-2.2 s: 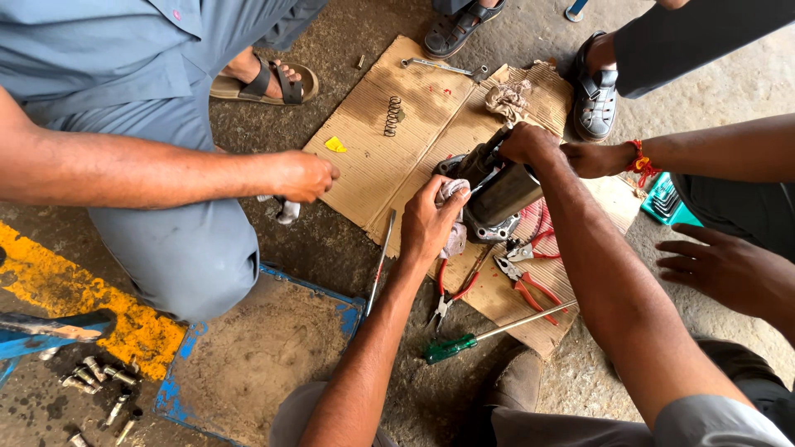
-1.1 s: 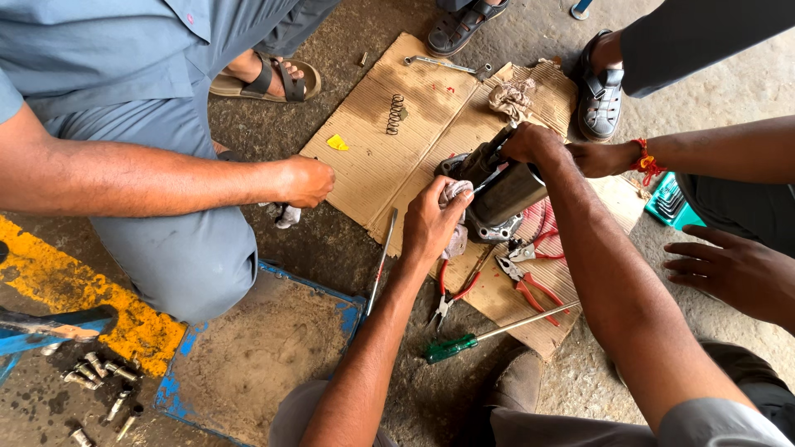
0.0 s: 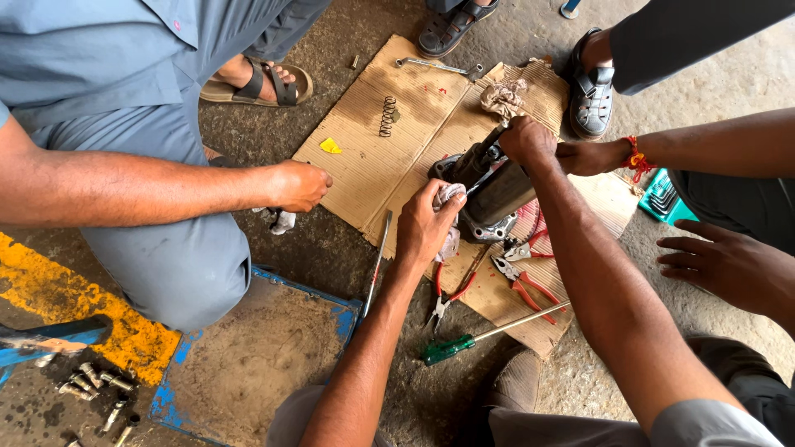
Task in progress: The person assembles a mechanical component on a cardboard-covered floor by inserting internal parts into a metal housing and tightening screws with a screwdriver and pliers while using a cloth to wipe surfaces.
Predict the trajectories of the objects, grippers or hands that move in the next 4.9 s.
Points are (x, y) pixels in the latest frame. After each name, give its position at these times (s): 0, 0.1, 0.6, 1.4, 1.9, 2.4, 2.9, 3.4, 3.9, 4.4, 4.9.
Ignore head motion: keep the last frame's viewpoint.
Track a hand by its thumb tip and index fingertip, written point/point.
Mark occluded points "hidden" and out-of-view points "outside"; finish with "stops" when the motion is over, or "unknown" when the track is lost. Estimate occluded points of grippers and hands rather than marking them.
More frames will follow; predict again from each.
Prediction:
cylindrical metal housing: (492, 194) (492, 193) (488, 192) (487, 193) (492, 192) (494, 196) (495, 197) (493, 194) (499, 194) (499, 193) (457, 200)
white wiping cloth: (448, 214) (449, 212) (451, 211) (454, 211) (456, 219) (459, 224) (462, 227) (459, 235) (460, 217) (463, 215) (412, 242)
left hand: (463, 195)/(455, 193) (463, 194)/(455, 192) (465, 195)/(456, 191) (470, 197)/(458, 194) (472, 203)/(462, 200) (476, 208)/(465, 204) (480, 213)/(470, 207) (474, 221)/(464, 217) (470, 221)/(446, 202) (468, 221)/(454, 193) (423, 215)/(422, 184)
right hand: (508, 137)/(510, 128) (510, 133)/(510, 124) (512, 131)/(514, 127) (511, 134)/(511, 131) (523, 134)/(516, 128) (505, 154)/(512, 155) (524, 163)/(515, 159) (523, 170)/(512, 152) (534, 175)/(524, 152) (532, 168)/(534, 146) (490, 171)/(502, 150)

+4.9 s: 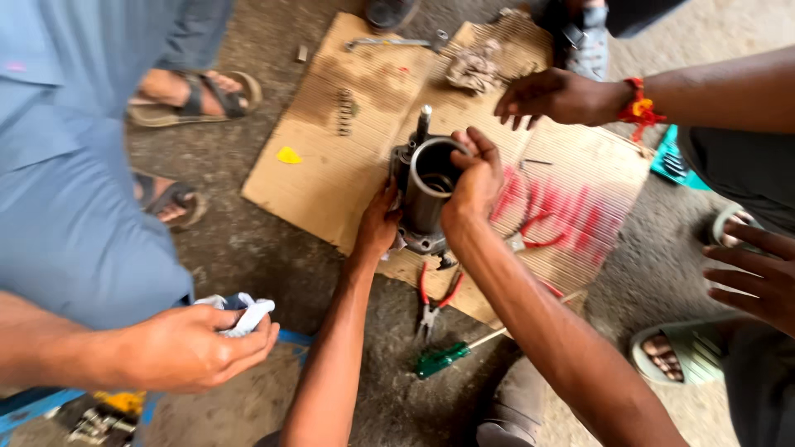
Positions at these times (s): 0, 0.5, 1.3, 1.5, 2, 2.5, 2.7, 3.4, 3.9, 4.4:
cylindrical metal housing: (430, 192) (409, 196) (449, 211) (452, 209) (445, 228) (419, 227) (424, 221) (472, 213) (465, 211) (446, 218)
white wiping cloth: (393, 242) (368, 212) (384, 241) (389, 250) (402, 274) (383, 275) (385, 268) (449, 233) (453, 188) (436, 204)
teal hex key case: (678, 161) (678, 161) (678, 161) (678, 161) (678, 161) (713, 194) (681, 192) (621, 208) stops
left hand: (400, 210)/(393, 176) (363, 182)/(363, 161) (446, 190)/(454, 164) (443, 190)/(454, 165) (413, 227)/(434, 192) (394, 234)/(412, 200) (399, 225)/(419, 193) (450, 214)/(458, 178) (440, 200)/(468, 176) (419, 211)/(451, 193)
right hand: (455, 161)/(468, 131) (413, 186)/(398, 148) (536, 220)/(538, 207) (591, 235)/(593, 227) (611, 177)/(599, 165) (553, 161)/(526, 163) (592, 178)/(588, 169) (474, 260)/(495, 186) (442, 248)/(469, 208) (506, 239)/(498, 221)

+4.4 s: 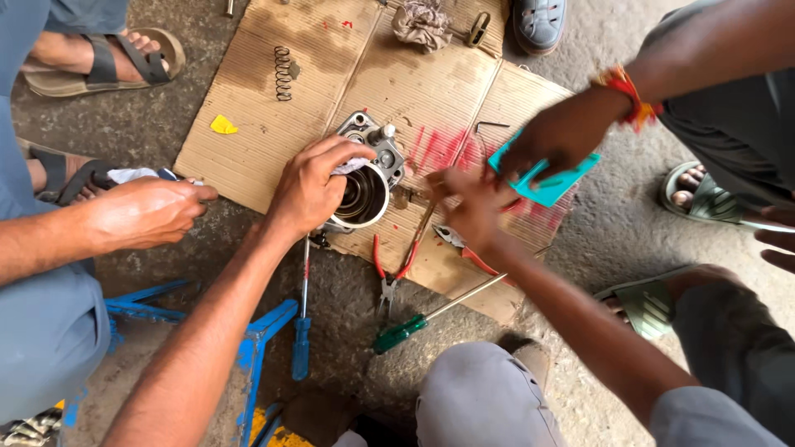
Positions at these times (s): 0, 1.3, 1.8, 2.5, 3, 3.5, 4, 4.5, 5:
white wiping cloth: (350, 165) (347, 160) (344, 160) (346, 154) (346, 154) (343, 156) (341, 156) (338, 158) (318, 164)
black hex key: hidden hidden (474, 158) (405, 186) (383, 159) (375, 157) (370, 159) (389, 159) (404, 158)
right hand: (444, 197)/(434, 178) (517, 140)/(523, 139) (500, 141)/(497, 131) (411, 165)/(408, 167) (392, 164)/(394, 159) (385, 166)/(383, 153) (381, 167)/(373, 154) (385, 170)/(371, 153) (454, 101)/(434, 96)

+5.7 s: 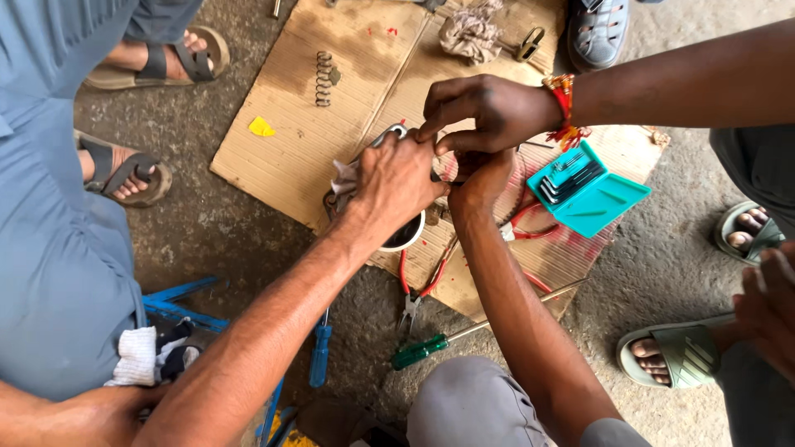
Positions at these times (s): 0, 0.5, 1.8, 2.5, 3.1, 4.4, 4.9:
cylindrical metal housing: (393, 205) (385, 201) (365, 202) (350, 199) (358, 208) (403, 204) (401, 206)
orange-red combination pliers: (532, 278) hidden hidden hidden hidden (432, 188) (425, 199)
left hand: (446, 192)/(427, 153) (444, 187)/(427, 146) (446, 181)/(433, 144) (439, 174)/(432, 141) (429, 166)/(427, 146) (405, 154)/(400, 154) (405, 154)/(400, 156)
right hand: (502, 131)/(488, 133) (429, 215)/(427, 203) (395, 265)/(385, 258) (383, 257)/(365, 247) (388, 256)/(381, 243) (393, 249)/(380, 240) (431, 193)/(436, 182)

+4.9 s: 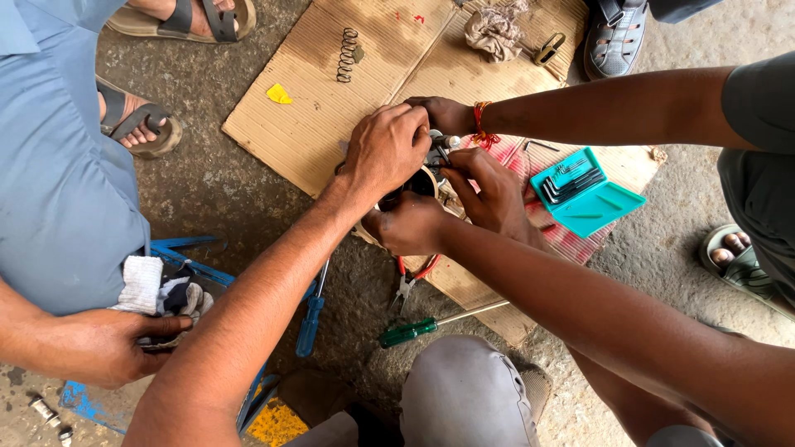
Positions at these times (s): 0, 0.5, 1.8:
white wiping cloth: (344, 149) (349, 123) (414, 201)
left hand: (424, 130)/(418, 132) (429, 139)/(432, 133) (448, 167)/(430, 162)
right hand: (445, 173)/(452, 161) (443, 179)/(445, 166) (371, 219)/(348, 209)

